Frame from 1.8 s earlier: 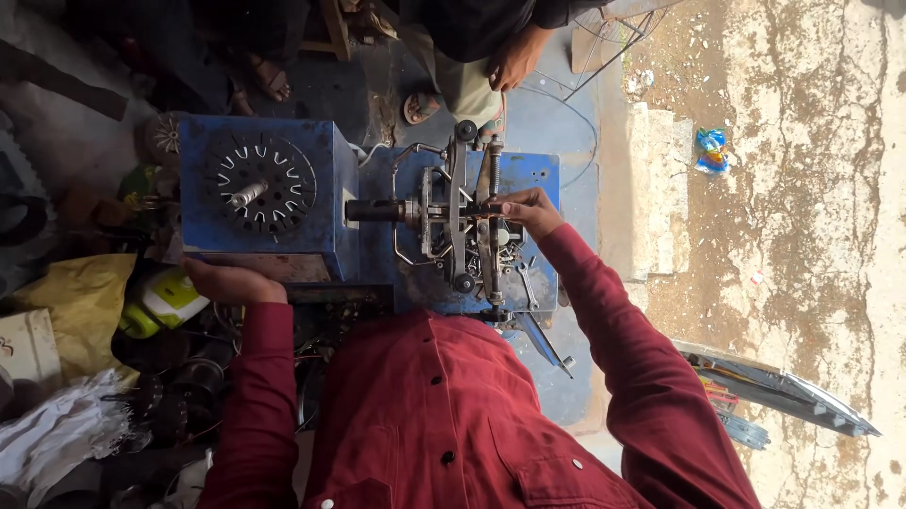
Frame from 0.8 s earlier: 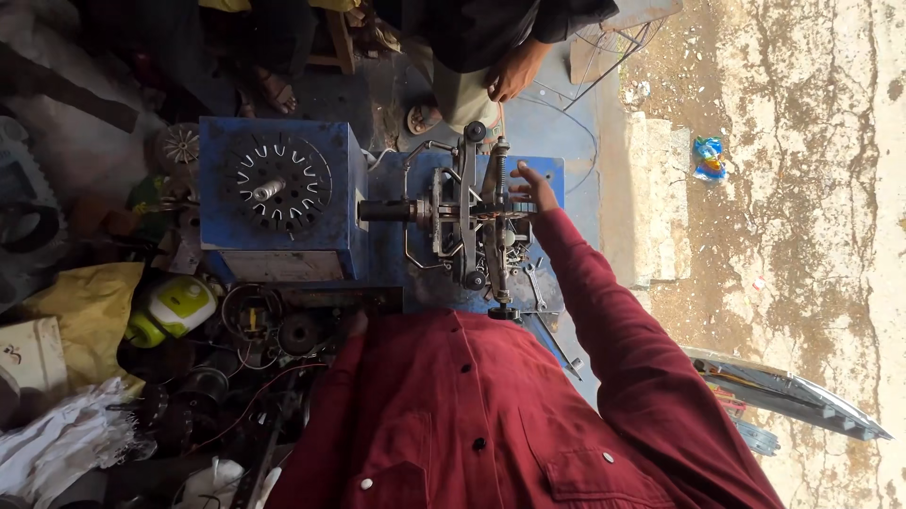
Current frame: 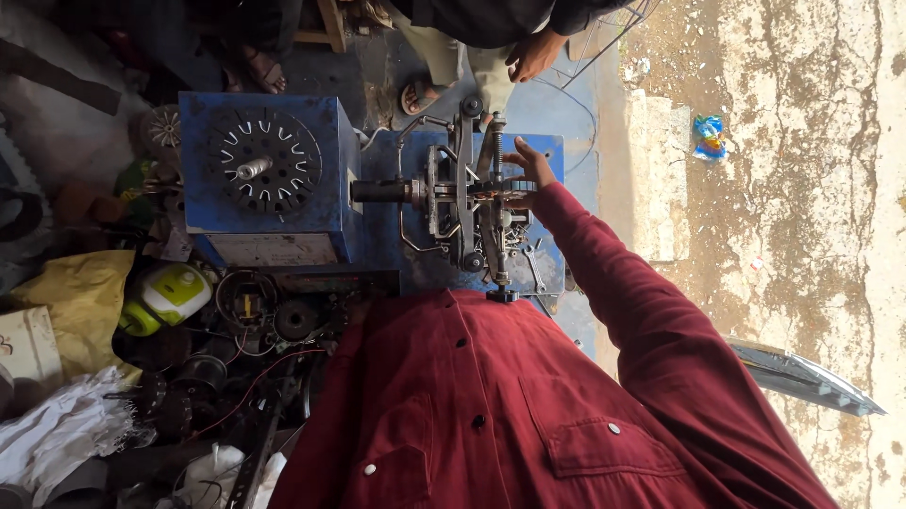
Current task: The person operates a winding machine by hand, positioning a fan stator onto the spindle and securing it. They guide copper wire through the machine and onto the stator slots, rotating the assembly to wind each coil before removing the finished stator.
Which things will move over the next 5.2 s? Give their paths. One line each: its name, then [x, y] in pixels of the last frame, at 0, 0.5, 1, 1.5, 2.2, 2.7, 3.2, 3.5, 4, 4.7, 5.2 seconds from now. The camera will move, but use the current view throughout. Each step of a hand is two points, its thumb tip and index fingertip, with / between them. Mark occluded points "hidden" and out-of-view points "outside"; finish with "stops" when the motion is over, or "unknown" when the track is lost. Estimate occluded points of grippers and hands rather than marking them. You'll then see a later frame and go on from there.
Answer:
fan stator with copper windings: [501, 187] [500, 186] [500, 186] [496, 191] [492, 187] [493, 199] [494, 197] [495, 205] [494, 198] [491, 191] [493, 189]
left hand: [391, 268]/[391, 270] [387, 269]/[381, 275] [159, 211]/[174, 191] [176, 208]/[182, 197] [176, 206]/[186, 194] [187, 201]/[201, 196] [185, 196]/[202, 204] [189, 201]/[204, 200] [174, 207]/[186, 200] [169, 203]/[183, 193] [168, 201]/[179, 193]
right hand: [520, 141]/[501, 159] [519, 137]/[499, 155] [518, 138]/[507, 149] [510, 144]/[503, 174] [508, 140]/[499, 168] [511, 158]/[498, 179] [505, 175]/[506, 153] [509, 175]/[509, 164] [511, 157]/[507, 163] [504, 143]/[496, 170] [509, 143]/[500, 170]

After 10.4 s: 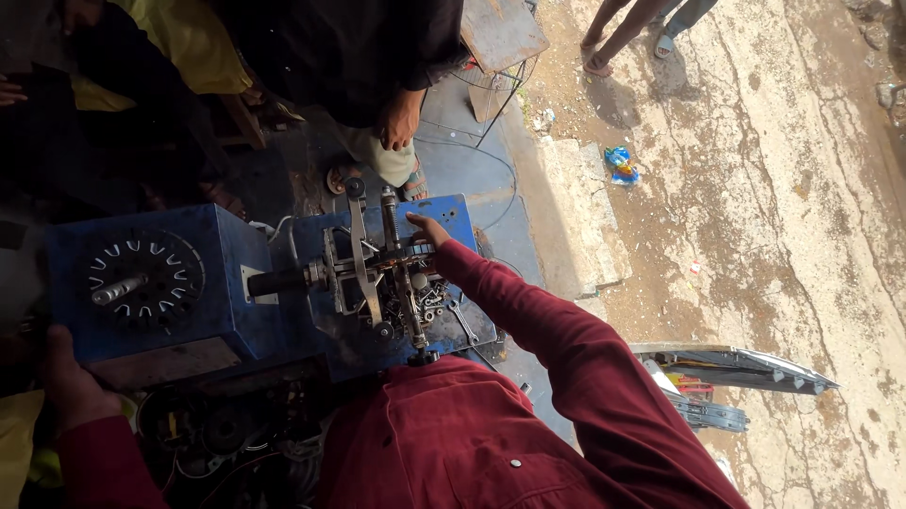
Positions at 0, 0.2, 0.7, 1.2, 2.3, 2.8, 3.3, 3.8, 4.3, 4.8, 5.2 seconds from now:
left hand: [56, 330]/[64, 316] [58, 324]/[62, 310] [52, 325]/[57, 313] [57, 335]/[57, 318] [50, 333]/[60, 326] [49, 332]/[63, 317] [62, 337]/[82, 326] [56, 336]/[76, 326] [51, 337]/[73, 325] stops

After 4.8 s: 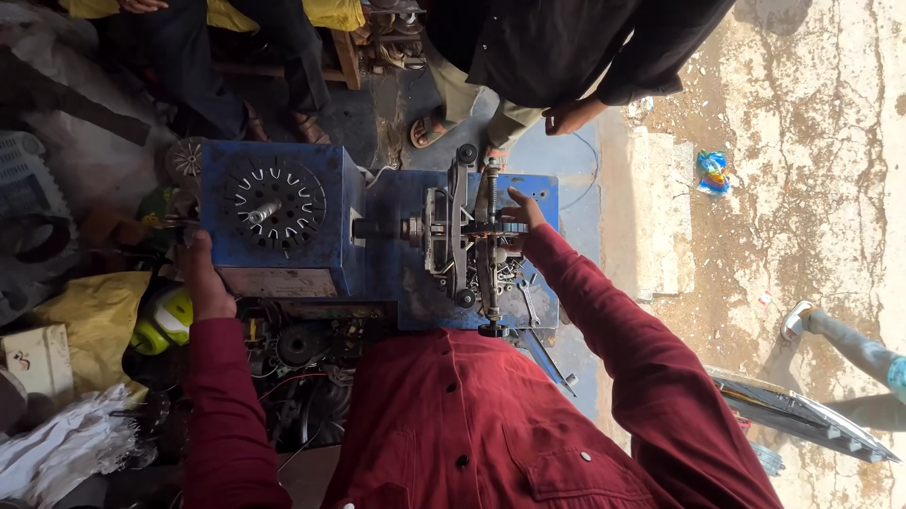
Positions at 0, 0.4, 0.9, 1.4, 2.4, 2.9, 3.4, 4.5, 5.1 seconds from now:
fan stator with copper windings: [495, 229] [494, 229] [492, 230] [503, 226] [509, 221] [509, 197] [517, 192] [508, 204] [516, 212]
left hand: [199, 236]/[204, 226] [201, 235]/[205, 226] [194, 239]/[199, 236] [531, 229]/[537, 200] [480, 198]/[473, 205] [506, 222]/[510, 218] [507, 198]/[505, 196] [502, 177]/[497, 184] [504, 235]/[506, 216]
right hand: [512, 189]/[501, 211] [511, 190]/[498, 212] [517, 209]/[522, 207] [508, 237]/[521, 226] [545, 215]/[539, 210] [540, 204]/[545, 193] [513, 231]/[517, 215] [530, 221]/[526, 202] [526, 203]/[516, 208]

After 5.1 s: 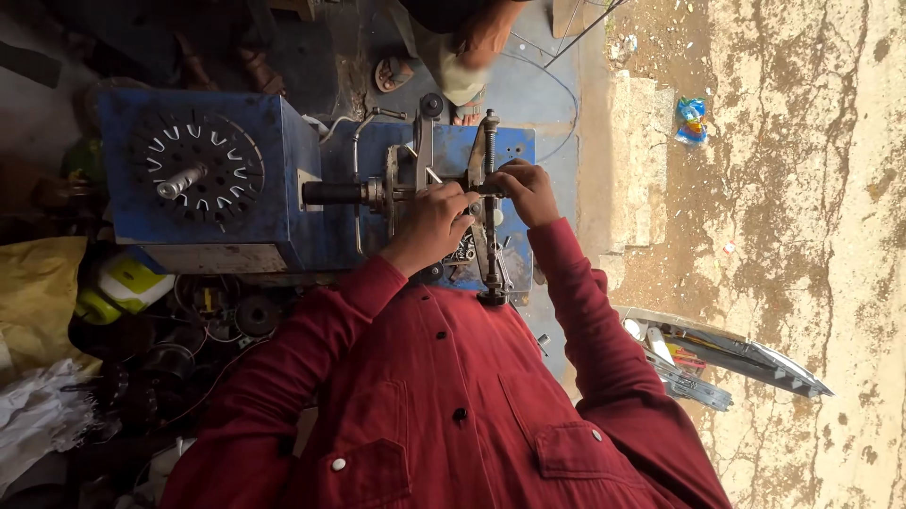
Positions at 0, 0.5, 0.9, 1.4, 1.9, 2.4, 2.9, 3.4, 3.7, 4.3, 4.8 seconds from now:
fan stator with copper windings: [488, 189] [484, 187] [501, 194] [500, 195] [489, 198] [501, 196] [479, 200] [476, 198] [467, 202] stops
left hand: [474, 220]/[476, 198] [470, 234]/[475, 221] [471, 220]/[469, 225] [509, 186]/[501, 183] [467, 160]/[460, 155] [483, 132]/[475, 128] [479, 137]/[468, 131] [476, 128]/[466, 126] [478, 131]/[467, 124] [448, 179]/[430, 137] [62, 228]/[81, 205]
right hand: [501, 177]/[489, 182] [501, 178]/[491, 183] [485, 228]/[489, 217] [504, 211]/[499, 211] [529, 205]/[516, 203] [504, 207]/[510, 192] [500, 197]/[482, 195] [478, 200]/[472, 197] [470, 199]/[460, 197] [513, 137]/[484, 143] [488, 148]/[463, 168]

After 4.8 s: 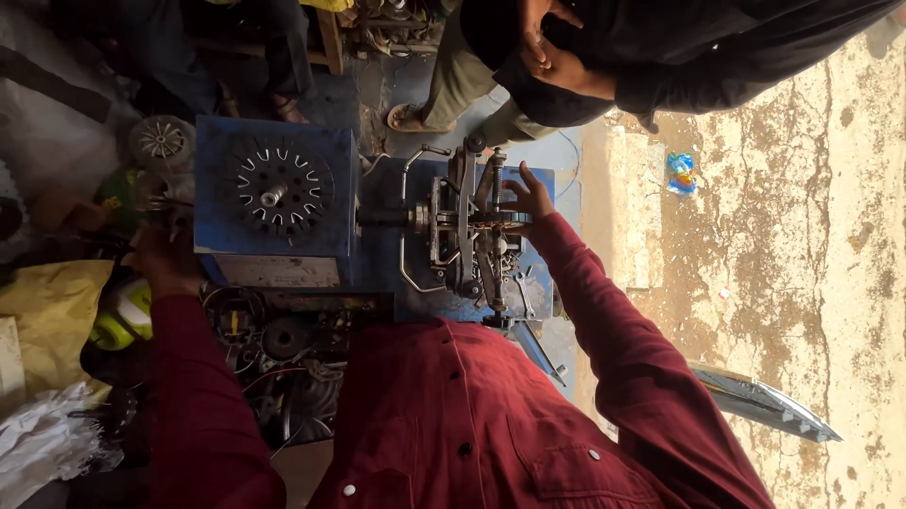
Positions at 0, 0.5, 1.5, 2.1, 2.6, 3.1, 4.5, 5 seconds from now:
fan stator with copper windings: [497, 219] [497, 219] [497, 219] [499, 208] [502, 204] stops
left hand: [135, 217]/[152, 199] [132, 275]/[117, 280] [381, 295]/[385, 305] [381, 271]/[383, 264] [379, 281]/[379, 277] [174, 269]/[186, 248] [186, 207]/[193, 194] [185, 205]/[192, 194]
right hand: [527, 159]/[499, 180] [523, 258]/[502, 261] [536, 267]/[516, 265] [512, 158]/[496, 175] [495, 178]/[493, 165] stops

